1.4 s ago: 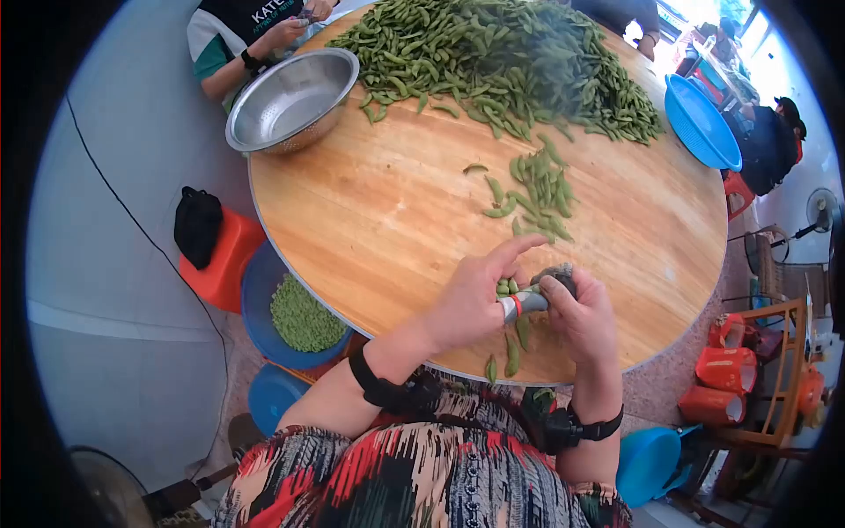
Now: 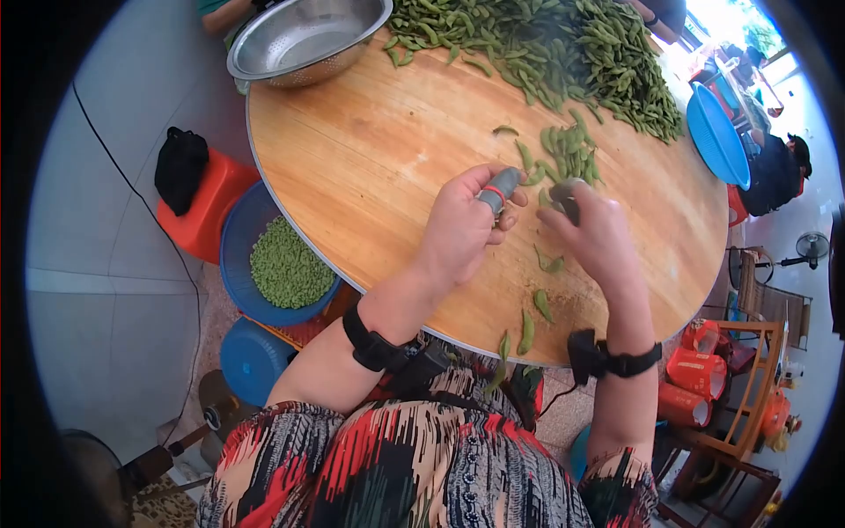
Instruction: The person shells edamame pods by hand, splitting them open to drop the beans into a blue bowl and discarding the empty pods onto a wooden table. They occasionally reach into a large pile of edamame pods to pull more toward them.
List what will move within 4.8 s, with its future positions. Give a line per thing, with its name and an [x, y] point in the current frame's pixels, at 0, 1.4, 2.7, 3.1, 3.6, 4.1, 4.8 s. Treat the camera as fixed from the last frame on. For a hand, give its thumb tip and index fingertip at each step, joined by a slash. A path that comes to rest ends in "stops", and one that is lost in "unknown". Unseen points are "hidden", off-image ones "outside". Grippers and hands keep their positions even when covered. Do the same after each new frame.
small black-handled knife: [568, 206] [578, 303] [605, 270] [579, 295] [573, 300] [580, 299] [591, 299]
green edamame pod: hidden [566, 276] [586, 249] [564, 258] [557, 269] [566, 249] [572, 297]
handful of shelled green beans: hidden hidden hidden [523, 231] [530, 241] [536, 250] hidden
left hand: [510, 188]/[523, 177] [568, 260]/[576, 260] [562, 254]/[572, 244] [563, 242]/[560, 239] [561, 242]/[566, 253] [571, 264]/[569, 252] [563, 275]/[585, 258]
right hand: [543, 215]/[555, 211] [582, 273]/[564, 271] [596, 254]/[591, 259] [589, 268]/[564, 274] [572, 274]/[555, 269] [581, 267]/[563, 267] [605, 270]/[597, 269]

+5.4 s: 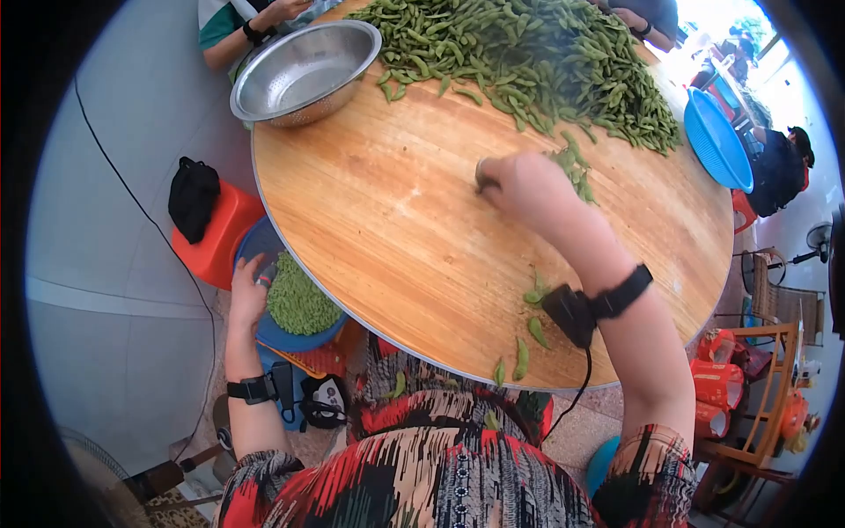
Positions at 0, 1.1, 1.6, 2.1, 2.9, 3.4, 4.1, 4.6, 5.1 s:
small black-handled knife: hidden [588, 322] hidden hidden [568, 264] [572, 331] [577, 333] [590, 324] [601, 315]
small curved edamame pod: [483, 182] [566, 297] [562, 299] [558, 301] hidden hidden hidden hidden hidden
curved green edamame pod: [519, 207] [519, 207] [519, 207] [519, 207] [550, 259] [557, 279] [562, 277] [569, 280] [577, 297]
left hand: [260, 276]/[257, 256] [556, 280]/[566, 268] [558, 292]/[559, 286] [560, 319]/[556, 308] [538, 347]/[554, 335] [562, 278]/[564, 273] [575, 292]/[572, 292] [569, 298]/[577, 277] [563, 311]/[583, 290]
right hand: [493, 187]/[492, 179] [576, 288]/[564, 292] [555, 304]/[543, 311] [562, 322]/[553, 333] [562, 274]/[569, 274] [575, 303]/[562, 322] [570, 313]/[559, 319] [582, 299]/[572, 299] [580, 304]/[582, 293]

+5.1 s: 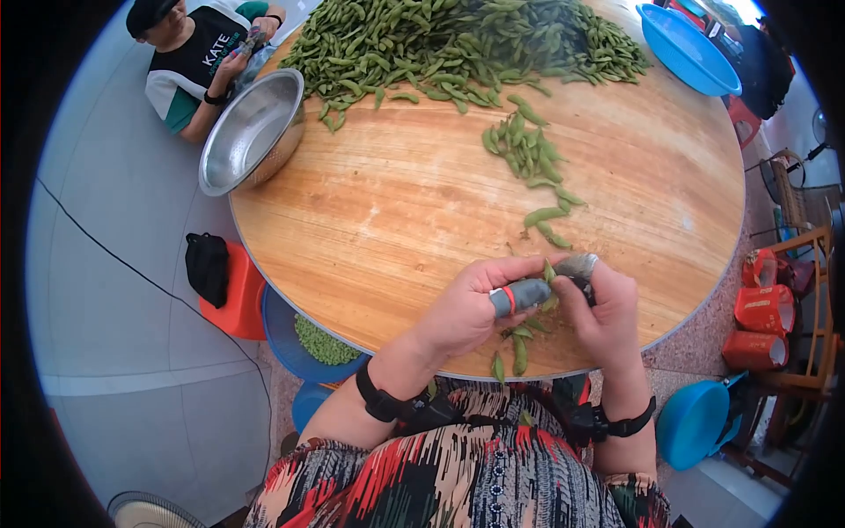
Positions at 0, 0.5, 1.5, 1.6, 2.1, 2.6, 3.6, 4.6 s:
small black-handled knife: [585, 288] [567, 291] [577, 250] [578, 251] [550, 320] [555, 323] [560, 332] [576, 289]
curved green edamame pod: [549, 276] [531, 293] hidden hidden hidden hidden hidden hidden
green edamame pod: [553, 236] [553, 236] [553, 236] [545, 236] [531, 271] [533, 277] [559, 284] [534, 278]
left hand: [535, 296]/[558, 265] [527, 276]/[547, 254] [498, 249]/[503, 244] [505, 252]/[509, 243] [526, 272]/[530, 268] [526, 269]/[521, 275] [530, 293]/[536, 292] [499, 256]/[507, 225]
right hand: [556, 282]/[556, 269] [553, 279]/[555, 267] [564, 251]/[574, 239] [559, 249]/[570, 237] [543, 287]/[533, 300] [558, 294]/[543, 324] [558, 295]/[539, 303] [556, 286]/[558, 296]

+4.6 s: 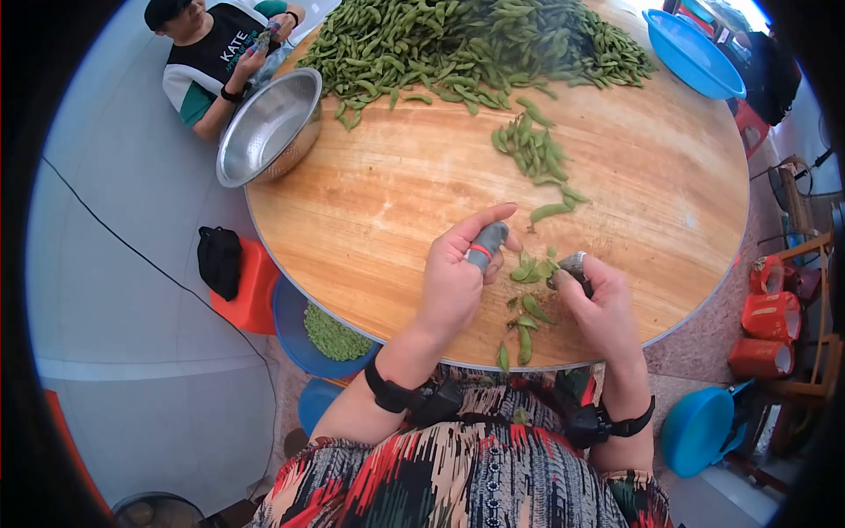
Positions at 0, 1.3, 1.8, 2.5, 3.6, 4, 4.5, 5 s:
small black-handled knife: [580, 280] [553, 310] [547, 314] [544, 314] [554, 318] [560, 319] [563, 293] [547, 279]
green edamame pod: [553, 279] [533, 254] [547, 262] [540, 261] [523, 260] [523, 266] [516, 254] [469, 244]
left hand: [505, 245]/[513, 216] [527, 269]/[525, 268] [523, 271]/[527, 265] [519, 269]/[523, 270] [517, 272]/[514, 271] [528, 280]/[530, 266] [537, 273]/[536, 258] [478, 257]/[487, 249]
right hand: [560, 277]/[562, 287] [553, 277]/[533, 283] [539, 282]/[526, 292] [540, 280]/[525, 292] [553, 293]/[544, 315] [558, 288]/[546, 300] [546, 278]/[543, 283] [542, 265]/[549, 254]

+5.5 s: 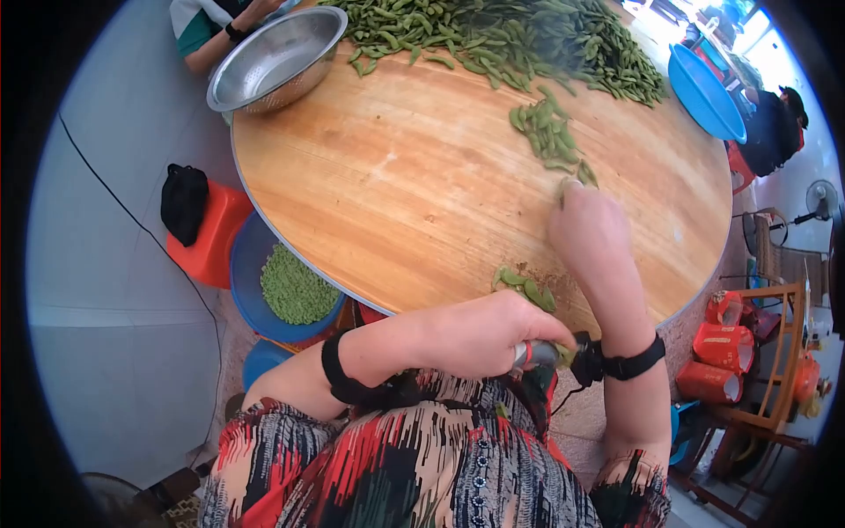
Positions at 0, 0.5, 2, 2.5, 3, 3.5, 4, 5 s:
small black-handled knife: [566, 278] [580, 301] [579, 274] [569, 273] [589, 267] [608, 261] [595, 268] [584, 214]
long green edamame pod: [565, 191] [571, 248] [552, 233] [549, 225] [559, 242] [569, 258] [556, 230] hidden
short green edamame pod: hidden [600, 166] [600, 166] [600, 166] [600, 166] [600, 166] [600, 166] [546, 202]
handful of shelled green beans: hidden hidden [526, 244] hidden hidden hidden [534, 274] hidden
left hand: [542, 351]/[552, 348] [568, 245]/[570, 240] [562, 254]/[553, 248] [548, 230]/[561, 224] [558, 251]/[562, 235] [555, 266]/[561, 261] [557, 240]/[570, 263] [526, 218]/[532, 212]
right hand: [556, 204]/[572, 206] [580, 272]/[568, 278] [560, 266]/[553, 267] [557, 256]/[551, 270] [586, 242]/[576, 255] [586, 252]/[583, 260] [576, 244]/[582, 244] [567, 212]/[577, 202]

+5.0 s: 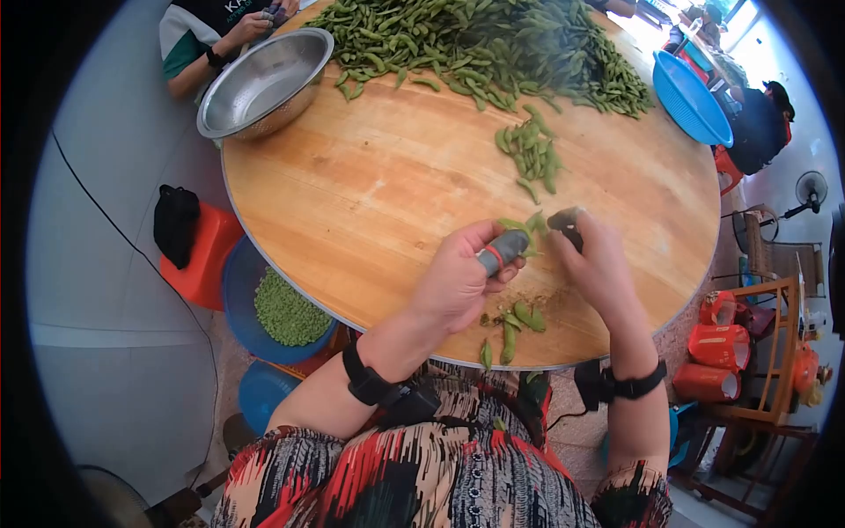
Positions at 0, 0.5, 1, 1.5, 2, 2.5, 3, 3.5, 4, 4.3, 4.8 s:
small black-handled knife: [570, 235] [540, 309] [580, 279] [539, 248] [579, 307] [561, 318] [555, 318] [570, 327] [585, 335] [574, 319] [562, 256]
short green edamame pod: [533, 223] [528, 269] [543, 249] [542, 259] [542, 269] [541, 280] [529, 266] [549, 278] [551, 301] [553, 282] [491, 266]
handful of shelled green beans: hidden hidden hidden hidden [510, 270] [504, 266] [519, 275] [520, 277] [528, 303] [497, 279] [440, 235]
left hand: [513, 245]/[519, 238] [526, 258]/[534, 260] [510, 245]/[521, 238] [489, 224]/[508, 222] [545, 286]/[554, 267] [543, 270]/[539, 266] [550, 286]/[550, 277] [553, 296]/[556, 266] [557, 318]/[567, 292] [546, 278]/[544, 266] [460, 245]/[465, 229]
right hand: [554, 233]/[563, 222] [528, 292]/[541, 287] [553, 278]/[557, 282] [535, 253]/[551, 259] [572, 280]/[563, 295] [561, 289]/[549, 309] [548, 292]/[535, 295] [576, 279]/[563, 284] [577, 292]/[574, 301] [567, 285]/[562, 292] [537, 261]/[528, 256]

